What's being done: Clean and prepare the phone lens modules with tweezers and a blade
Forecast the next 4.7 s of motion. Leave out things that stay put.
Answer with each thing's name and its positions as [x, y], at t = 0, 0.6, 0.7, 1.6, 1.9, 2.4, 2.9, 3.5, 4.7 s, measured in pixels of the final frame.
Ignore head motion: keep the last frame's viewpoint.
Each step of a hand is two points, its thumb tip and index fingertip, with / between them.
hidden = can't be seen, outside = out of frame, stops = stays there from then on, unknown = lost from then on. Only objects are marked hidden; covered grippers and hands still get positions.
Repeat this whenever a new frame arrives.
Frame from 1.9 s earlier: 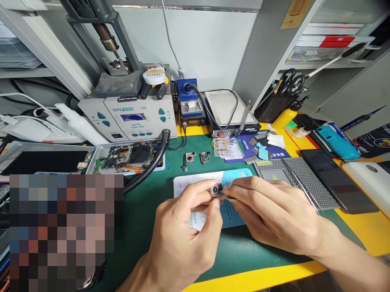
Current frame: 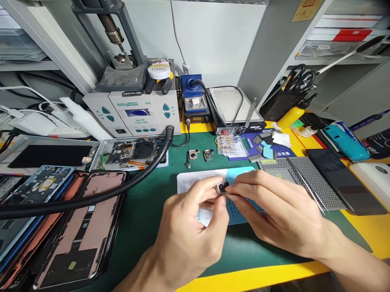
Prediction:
dual-lens phone camera module: [222, 187] [222, 187] [221, 186] [223, 186] [223, 186] [223, 185] [221, 184] [215, 179] [221, 185]
thin metal razor blade: [226, 193] [226, 194] [226, 192] [229, 198] [228, 198] [232, 201] [242, 196] [245, 189] [247, 178]
left hand: [221, 199]/[227, 182] [220, 199]/[226, 183] [220, 200]/[225, 183] [216, 202]/[228, 182] [216, 202]/[229, 183] [216, 198]/[226, 182] [218, 200]/[224, 179] [211, 193]/[213, 171] [211, 199]/[217, 177]
right hand: [236, 200]/[232, 198] [242, 199]/[233, 199] [242, 199]/[234, 200] [246, 207]/[229, 198] [246, 206]/[230, 198] [256, 215]/[232, 206] [254, 199]/[243, 194] [238, 193]/[239, 205] [238, 189]/[244, 199]

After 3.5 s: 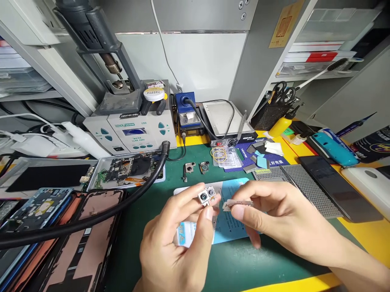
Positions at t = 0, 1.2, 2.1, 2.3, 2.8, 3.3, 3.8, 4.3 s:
dual-lens phone camera module: [207, 195] [214, 201] [220, 205] [222, 206] [222, 207] [219, 204] [221, 207] [223, 208]
thin metal razor blade: [236, 204] [238, 193] [236, 190] [236, 189] [243, 189] [242, 190] [233, 207] [232, 223]
left hand: [205, 210]/[205, 188] [206, 215]/[209, 193] [216, 218]/[220, 197] [216, 219]/[222, 199] [217, 219]/[222, 199] [217, 218]/[221, 198] [217, 220]/[221, 198] [211, 222]/[222, 201]
right hand: [229, 209]/[232, 221] [229, 205]/[237, 214] [228, 201]/[229, 210] [228, 202]/[230, 211] [238, 194]/[238, 204] [239, 198]/[234, 201] [236, 216]/[231, 211] [240, 229]/[236, 227]

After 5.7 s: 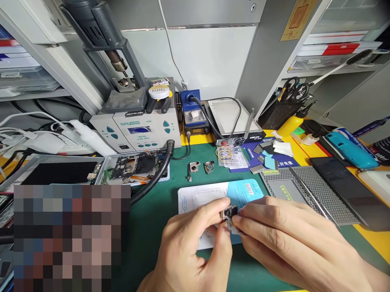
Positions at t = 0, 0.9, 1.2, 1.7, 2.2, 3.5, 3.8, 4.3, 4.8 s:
dual-lens phone camera module: [230, 213] [229, 214] [229, 214] [231, 215] [231, 215] [233, 218] stops
thin metal razor blade: [235, 227] [235, 228] [235, 228] [237, 231] [240, 234] [237, 233] stops
left hand: [216, 223]/[231, 204] [216, 226]/[230, 206] [216, 227]/[231, 206] [218, 228]/[234, 207] [218, 229]/[233, 206] [219, 228]/[234, 207] [216, 228]/[232, 208] stops
right hand: [249, 232]/[237, 234] [247, 229]/[239, 232] [246, 232]/[236, 233] [251, 229]/[244, 236] [252, 235]/[246, 236] [250, 234]/[241, 234] [243, 224]/[238, 233] [247, 226]/[242, 235] [246, 231]/[239, 236]

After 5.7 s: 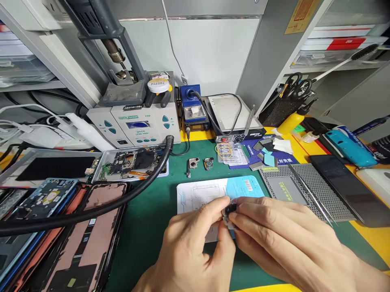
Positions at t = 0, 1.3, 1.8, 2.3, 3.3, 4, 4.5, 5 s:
dual-lens phone camera module: [230, 209] [224, 205] [225, 205] [225, 206] [224, 202] [224, 208] [217, 199] [215, 205]
thin metal razor blade: [230, 222] [232, 217] [231, 218] [230, 216] [255, 200] [244, 194] [237, 192] [236, 193]
left hand: [215, 221]/[232, 203] [213, 218]/[224, 198] [212, 217]/[225, 198] [213, 217]/[226, 199] [222, 217]/[227, 194] [219, 218]/[226, 193] [210, 189]/[212, 190] [213, 187]/[216, 192]
right hand: [263, 240]/[238, 240] [240, 225]/[235, 223] [241, 228]/[237, 230] [240, 223]/[236, 225] [253, 202]/[252, 207] [240, 200]/[241, 210] [234, 195]/[236, 207] [233, 197]/[234, 209]

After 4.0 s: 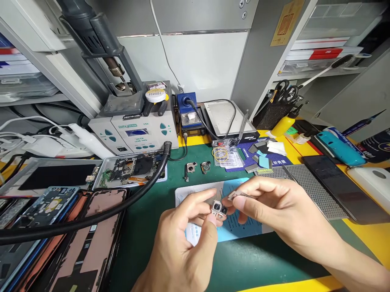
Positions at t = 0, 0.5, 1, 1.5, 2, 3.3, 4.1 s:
dual-lens phone camera module: [219, 209] [212, 201] [211, 206] [215, 203] [215, 206] [212, 211] [215, 216]
thin metal razor blade: [236, 195] [230, 193] [229, 195] [227, 195] [233, 192] [225, 204] [228, 201]
left hand: [215, 219]/[220, 195] [206, 192]/[208, 193] [208, 189]/[212, 194] [210, 197]/[210, 190] [214, 201]/[213, 199] [209, 196]/[208, 198] [214, 198]/[212, 202]
right hand: [232, 200]/[234, 210] [227, 196]/[230, 208] [225, 198]/[228, 210] [222, 197]/[227, 207] [231, 195]/[232, 204] [223, 206]/[225, 219] [220, 209]/[227, 217]

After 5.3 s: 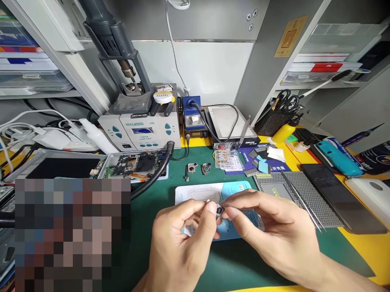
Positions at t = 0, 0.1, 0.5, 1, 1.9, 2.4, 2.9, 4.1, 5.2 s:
right hand: [228, 214]/[225, 215] [229, 215]/[224, 215] [231, 215]/[228, 215] [232, 214]/[231, 219] [235, 217]/[232, 222] [233, 215]/[233, 222] [234, 214]/[232, 221] [235, 215]/[233, 224] [235, 216]/[235, 225]

